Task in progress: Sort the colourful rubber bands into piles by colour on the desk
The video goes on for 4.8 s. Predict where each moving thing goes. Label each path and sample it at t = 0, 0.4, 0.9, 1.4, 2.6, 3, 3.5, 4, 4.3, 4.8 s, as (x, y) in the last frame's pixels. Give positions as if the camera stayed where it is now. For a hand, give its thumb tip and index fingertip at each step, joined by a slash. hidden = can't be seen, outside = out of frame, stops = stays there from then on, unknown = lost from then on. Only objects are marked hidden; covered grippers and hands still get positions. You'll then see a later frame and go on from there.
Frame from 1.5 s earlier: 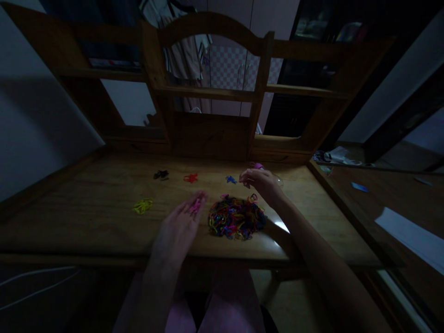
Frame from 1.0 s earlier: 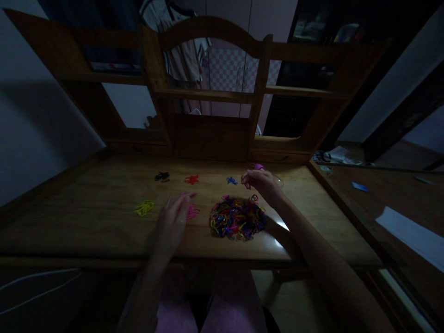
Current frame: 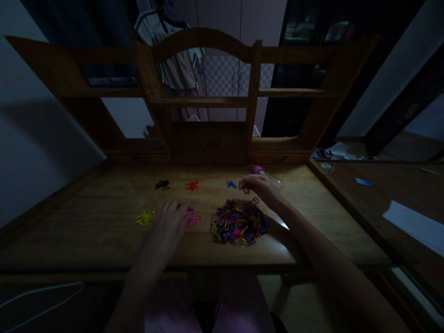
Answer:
left hand: (189, 215)/(193, 215) (229, 217)/(238, 211) (239, 211)/(243, 212) (236, 209)/(236, 212) (215, 220)/(210, 225) (217, 222)/(212, 225) (215, 220)/(214, 220) (213, 220)/(215, 214) stops
right hand: (245, 177)/(242, 187) (247, 176)/(243, 186) (247, 176)/(244, 185) (247, 176)/(244, 186) (232, 201)/(231, 200) (232, 201)/(233, 201) (234, 203)/(230, 202) (231, 205)/(233, 204) (230, 203)/(230, 202) (229, 206)/(225, 203)

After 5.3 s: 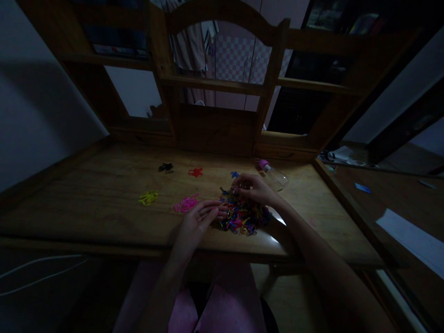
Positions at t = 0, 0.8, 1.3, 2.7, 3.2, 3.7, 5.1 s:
left hand: (219, 209)/(220, 204) (214, 203)/(217, 197) (217, 195)/(234, 189) (236, 223)/(242, 219) (237, 216)/(236, 217) (239, 219)/(241, 216) (265, 226)/(265, 225)
right hand: (236, 191)/(233, 188) (239, 192)/(236, 186) (238, 199)/(235, 197) (257, 166)/(258, 170) (259, 165)/(258, 172) (260, 164)/(259, 170) (262, 163)/(259, 171)

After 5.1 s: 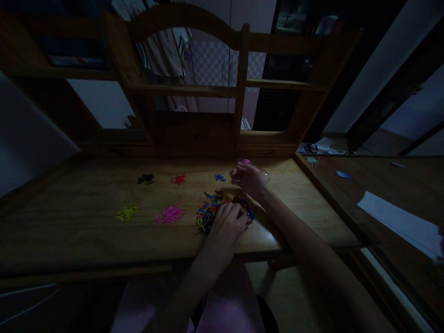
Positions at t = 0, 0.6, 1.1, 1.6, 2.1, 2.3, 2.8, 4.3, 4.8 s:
pink rubber band: hidden hidden (224, 202) (216, 201) (214, 197) (215, 197) (209, 191) hidden (165, 213)
left hand: (248, 224)/(248, 223) (241, 210)/(242, 213) (223, 197)/(224, 201) (217, 195)/(217, 201) (215, 194)/(214, 199) (215, 193)/(216, 199) (208, 184)/(210, 187) unknown
right hand: (240, 163)/(238, 171) (240, 163)/(238, 172) (239, 163)/(237, 172) (235, 167)/(233, 176) (219, 198)/(215, 193) (219, 201)/(217, 194) (214, 200)/(218, 192) (234, 169)/(233, 175) (234, 170)/(232, 175)

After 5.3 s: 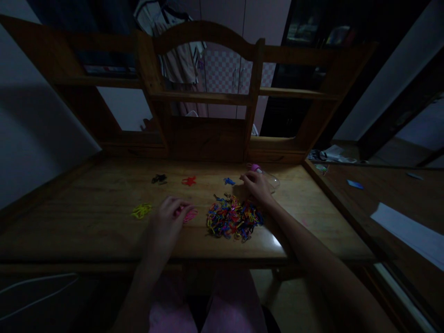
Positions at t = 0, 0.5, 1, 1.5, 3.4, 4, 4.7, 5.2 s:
black rubber band: (216, 196) (216, 196) (228, 194) (230, 198) (163, 175) hidden hidden hidden
left hand: (194, 205)/(193, 207) (217, 194)/(215, 195) (228, 194)/(227, 194) (232, 199)/(231, 198) (166, 173)/(166, 172) (168, 184)/(170, 185) (238, 215)/(245, 218) (245, 211)/(245, 213)
right hand: (243, 175)/(241, 179) (245, 174)/(243, 178) (246, 173)/(244, 177) (249, 171)/(246, 176) (255, 168)/(251, 174) stops

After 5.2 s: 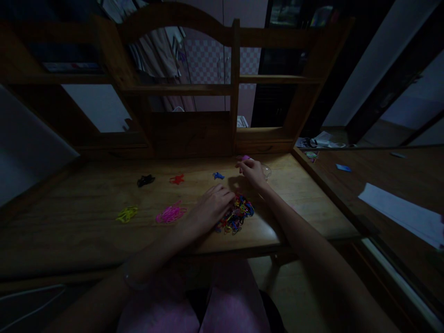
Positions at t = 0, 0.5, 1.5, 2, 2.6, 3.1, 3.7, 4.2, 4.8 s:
black rubber band: hidden hidden hidden hidden (217, 183) (215, 183) (185, 186) hidden hidden
left hand: (233, 203)/(234, 206) (231, 193)/(235, 193) (243, 215)/(247, 218) (237, 215)/(248, 213) (221, 186)/(220, 187) (219, 183)/(217, 182) (186, 184)/(186, 181) unknown
right hand: (240, 162)/(237, 167) (239, 162)/(237, 167) (239, 162)/(237, 167) (240, 161)/(238, 167) (240, 162)/(238, 167) (219, 184)/(219, 184) (229, 168)/(225, 174) (224, 179)/(223, 179) (217, 183)/(219, 178)

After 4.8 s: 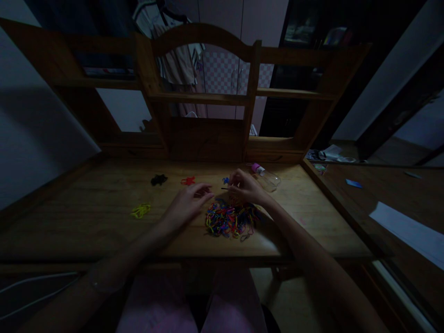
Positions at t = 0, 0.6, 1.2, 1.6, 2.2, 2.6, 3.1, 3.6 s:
black rubber band: (225, 189) (161, 179) hidden hidden hidden hidden hidden hidden
orange rubber band: hidden hidden hidden hidden hidden (239, 200) (231, 185) (220, 182)
left hand: (213, 195)/(214, 189) (165, 176)/(163, 176) (195, 211)/(197, 209) (228, 202)/(241, 201) (235, 195)/(238, 196) (239, 200)/(238, 200) (233, 183)/(234, 184) (217, 184)/(220, 180)
right hand: (229, 188)/(231, 183) (241, 172)/(240, 173) (245, 174)/(242, 175) (247, 170)/(245, 175) (245, 185)/(244, 185) (246, 196)/(242, 195) (245, 196)/(242, 195) (243, 184)/(240, 182)

